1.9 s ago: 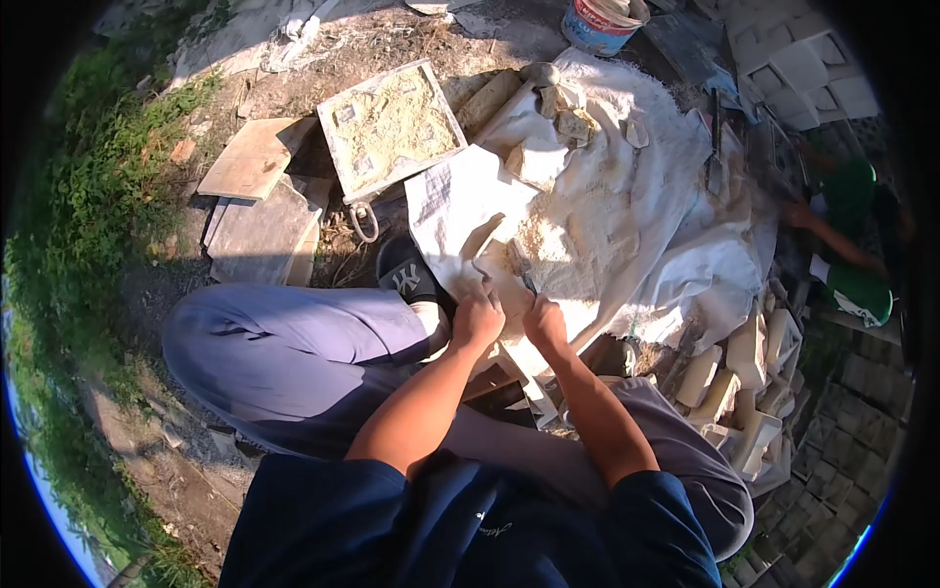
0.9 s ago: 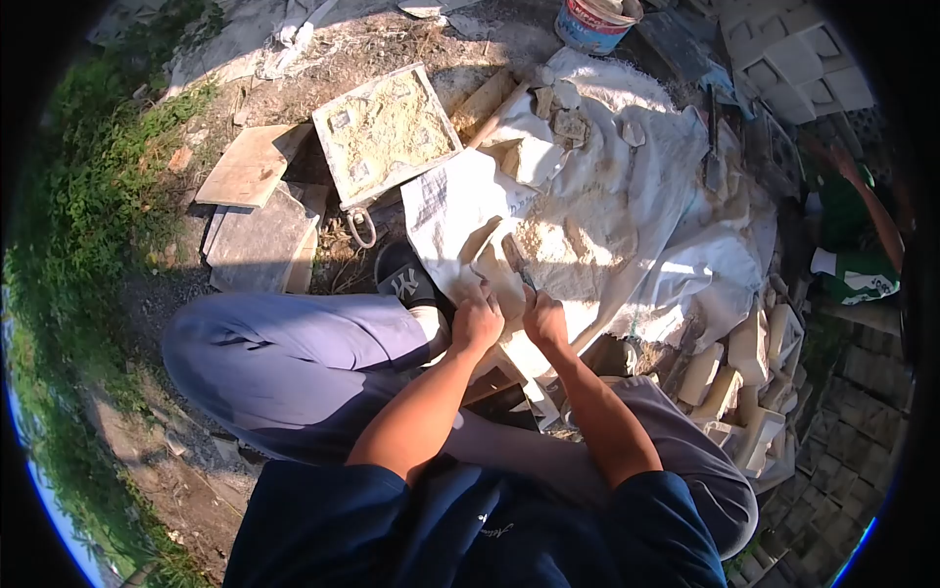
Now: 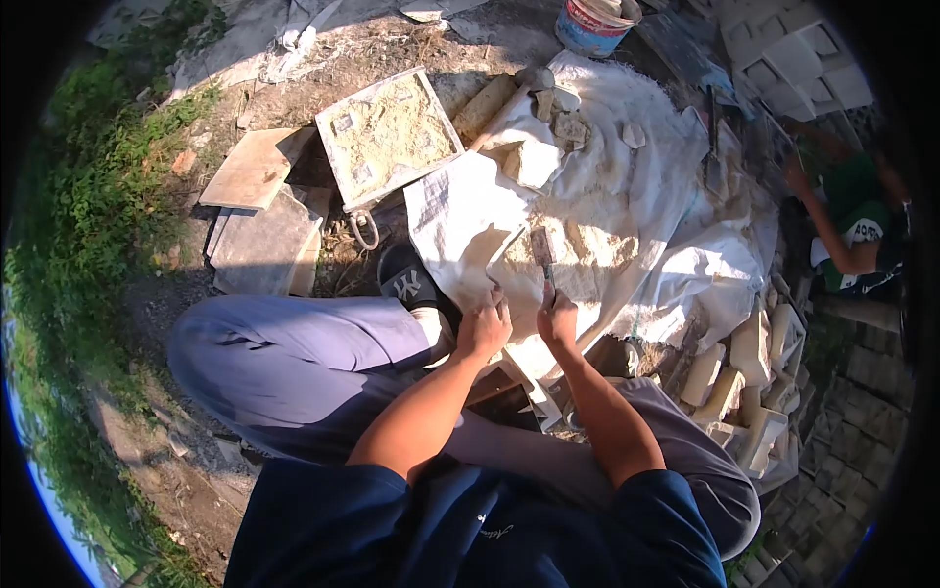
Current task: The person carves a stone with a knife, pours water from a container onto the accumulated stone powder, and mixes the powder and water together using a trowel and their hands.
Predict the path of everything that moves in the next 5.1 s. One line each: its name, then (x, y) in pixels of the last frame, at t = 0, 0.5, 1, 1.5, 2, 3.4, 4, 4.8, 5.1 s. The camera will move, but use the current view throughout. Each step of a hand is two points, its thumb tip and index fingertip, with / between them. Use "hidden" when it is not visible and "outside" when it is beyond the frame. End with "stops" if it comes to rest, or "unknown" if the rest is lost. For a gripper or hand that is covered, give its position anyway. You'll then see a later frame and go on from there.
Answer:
green-handled chisel knife: (546, 265) (524, 283) (524, 281) (529, 268) (535, 266) (540, 252) (525, 269) (549, 249) (533, 270)
right hand: (548, 283)/(548, 301) (523, 296)/(531, 311) (527, 294)/(534, 310) (534, 285)/(540, 297) (532, 288)/(534, 300) (541, 274)/(543, 291) (530, 287)/(535, 301) (546, 263)/(546, 281) (533, 281)/(538, 297)

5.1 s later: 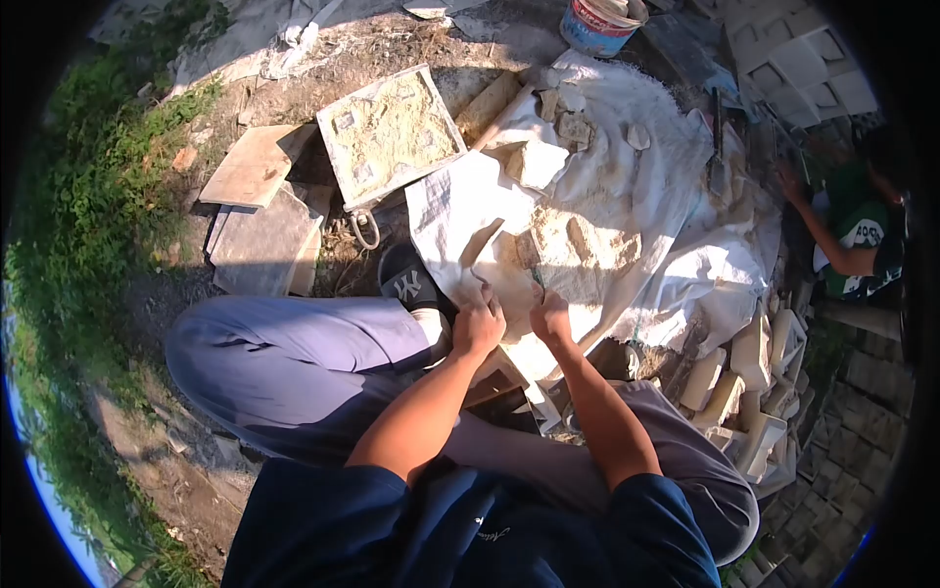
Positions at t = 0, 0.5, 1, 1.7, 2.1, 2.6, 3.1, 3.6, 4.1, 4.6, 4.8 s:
green-handled chisel knife: (535, 272) (524, 278) (524, 282) (528, 266) (532, 268) (517, 289) (522, 285) (545, 281) (548, 275) (555, 271) (575, 248)
right hand: (534, 283)/(540, 299) (526, 297)/(533, 310) (524, 300)/(534, 310) (527, 292)/(532, 300) (528, 294)/(533, 303) (521, 308)/(530, 321) (521, 309)/(532, 314) (546, 298)/(550, 310) (547, 293)/(550, 312) (556, 289)/(558, 307) (570, 265)/(567, 285)

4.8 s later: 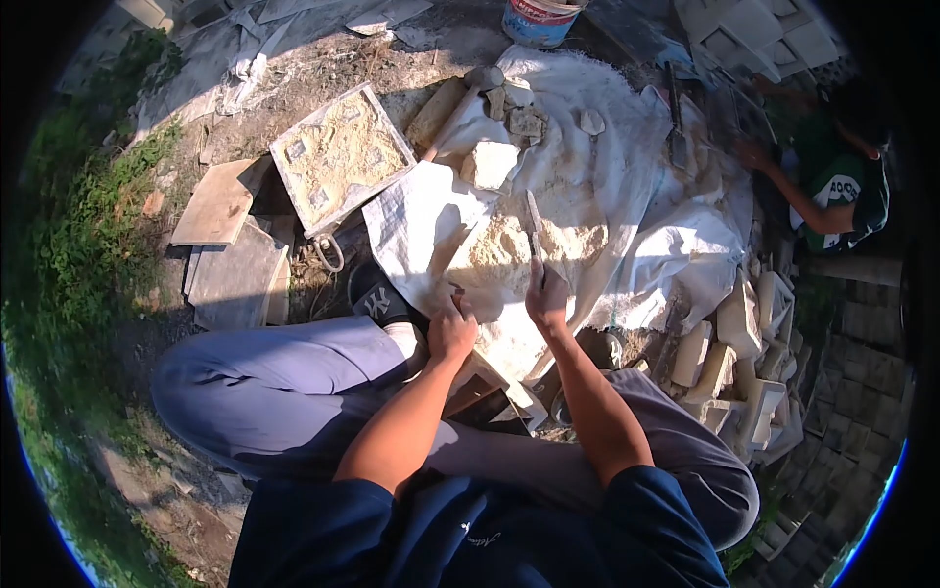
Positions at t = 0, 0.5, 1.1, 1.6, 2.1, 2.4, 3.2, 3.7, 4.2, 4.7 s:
green-handled chisel knife: (536, 243) (521, 241) (525, 237) (546, 250) (569, 251) (615, 253) (547, 265) (497, 283) (492, 282) (499, 263)
right hand: (533, 261)/(533, 281) (524, 257)/(529, 273) (525, 255)/(526, 270) (548, 260)/(547, 276) (568, 267)/(562, 286) (615, 260)/(610, 279) (552, 283)/(559, 293) (505, 297)/(514, 307) (499, 296)/(510, 310) (507, 286)/(516, 297)

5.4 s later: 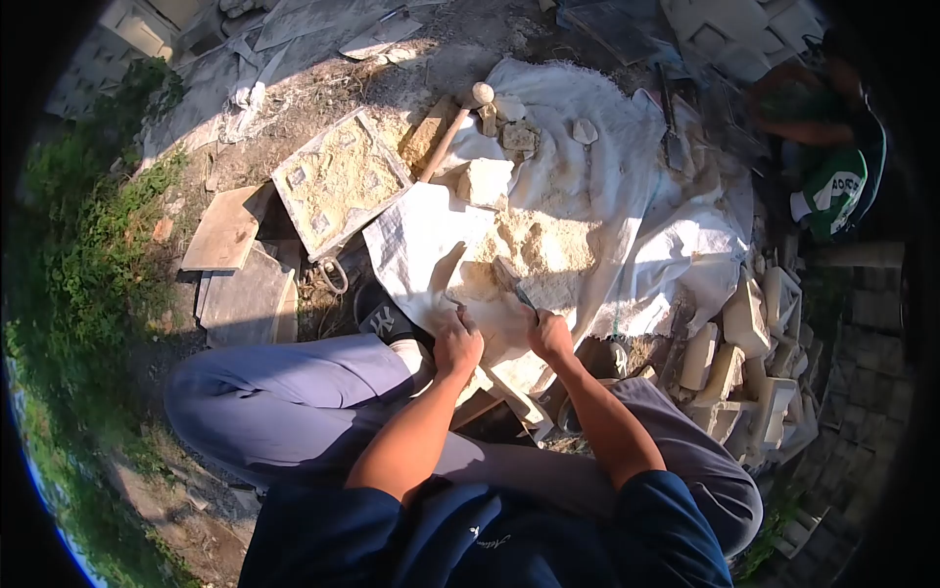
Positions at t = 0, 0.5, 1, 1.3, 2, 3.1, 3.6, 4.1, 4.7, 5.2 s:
green-handled chisel knife: (519, 290) (543, 283) (557, 290) (545, 288) (538, 304) (533, 289) (504, 307) (502, 311) (498, 302) (477, 306)
wooden-handled trowel: (464, 285) (465, 286) (467, 288) (467, 287) (467, 287) (466, 287) (465, 286) (464, 287) (459, 286) (444, 292)
right hand: (527, 308)/(538, 321) (548, 304)/(555, 318) (554, 313)/(561, 328) (549, 310)/(557, 327) (546, 323)/(554, 336) (533, 309)/(542, 320) (516, 323)/(526, 335) (510, 333)/(523, 342) (508, 320)/(523, 336) (493, 325)/(507, 334)

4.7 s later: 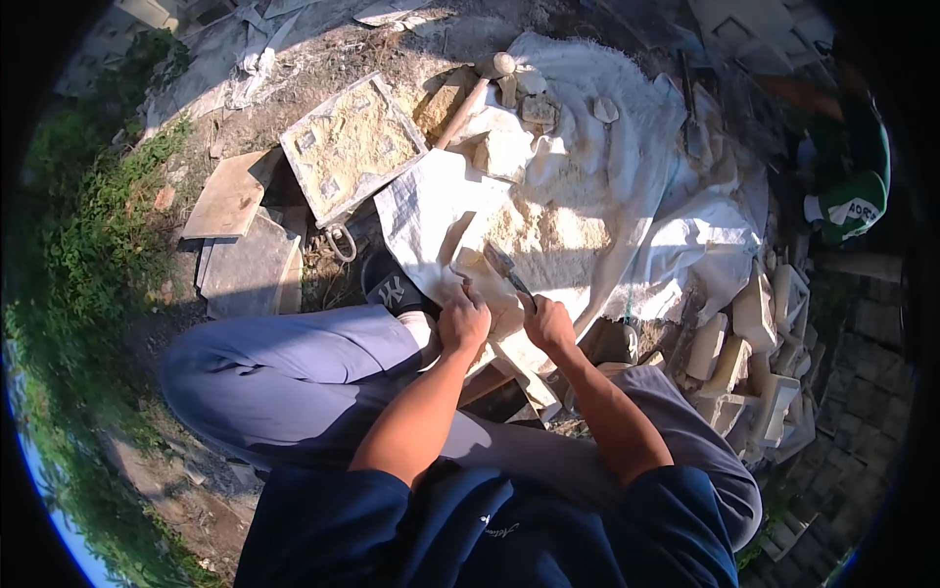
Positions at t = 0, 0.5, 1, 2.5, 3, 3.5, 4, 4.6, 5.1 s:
green-handled chisel knife: (513, 276) (492, 278) (494, 269) (613, 245) stops
wooden-handled trowel: (472, 259) (456, 264) (456, 264) (520, 226) (584, 197) (608, 184) (609, 166) (609, 119) (635, 125)
left hand: (473, 294)/(466, 290) (471, 304)/(456, 285) (468, 309)/(454, 288) (510, 251)/(507, 257) (552, 219)/(545, 221) (546, 124)/(543, 115) (531, 124)/(539, 92) (501, 111)/(492, 77) (504, 117)/(491, 83)
right hand: (522, 295)/(536, 313) (506, 300)/(520, 310) (505, 295)/(523, 307) (650, 246)/(654, 241) (580, 192)/(567, 191) (611, 187)/(599, 194) (612, 171)/(599, 176) (629, 130)/(626, 118) (647, 142)/(650, 141)

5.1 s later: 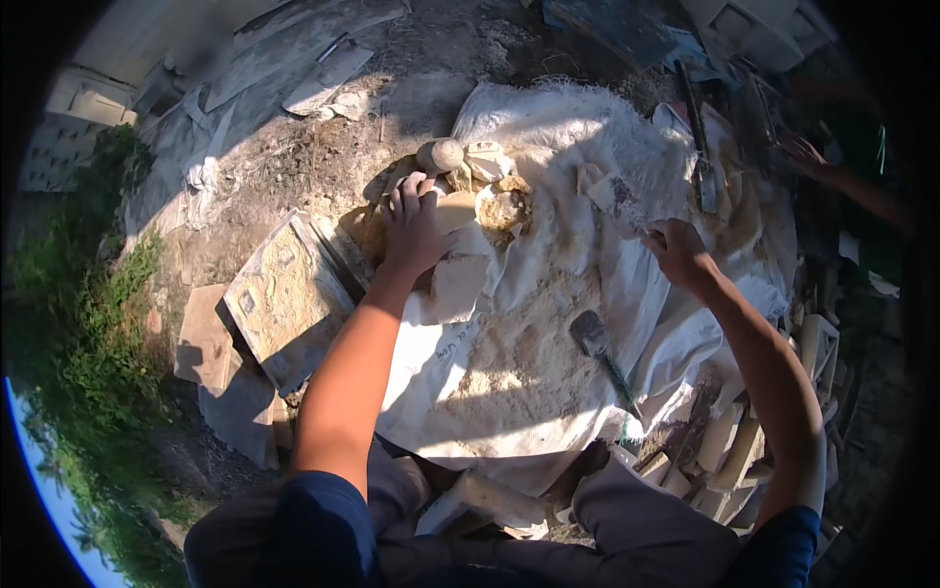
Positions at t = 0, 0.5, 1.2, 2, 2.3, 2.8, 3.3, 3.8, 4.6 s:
wooden-handled trowel: (630, 212) (629, 185) (614, 187) (607, 200) (604, 197) (557, 196) (538, 188) (536, 188) (548, 200)
large white stone chunk: (460, 279) (460, 279) (460, 279) (484, 254) (492, 141) (569, 149) stops
small tan stone piece: (454, 210) (512, 135) stops
round-headed wooden mallet: (432, 171) (432, 171) (432, 171) (432, 171) (432, 171) (432, 171) (407, 187) stops
left hand: (457, 230)/(434, 188) (511, 156)/(514, 131) (520, 203)/(521, 177) (485, 250)/(473, 211) (455, 133)/(424, 115) (471, 231)/(438, 210) (455, 229)/(422, 211) (461, 204)/(442, 213) (458, 215)/(456, 220)
right hand: (647, 236)/(651, 231) (641, 209)/(650, 213) (635, 211)/(635, 195) (629, 222)/(630, 214) (625, 230)/(624, 224) (585, 222)/(579, 198) (576, 211)/(568, 196) (576, 221)/(560, 185) (575, 232)/(572, 178)

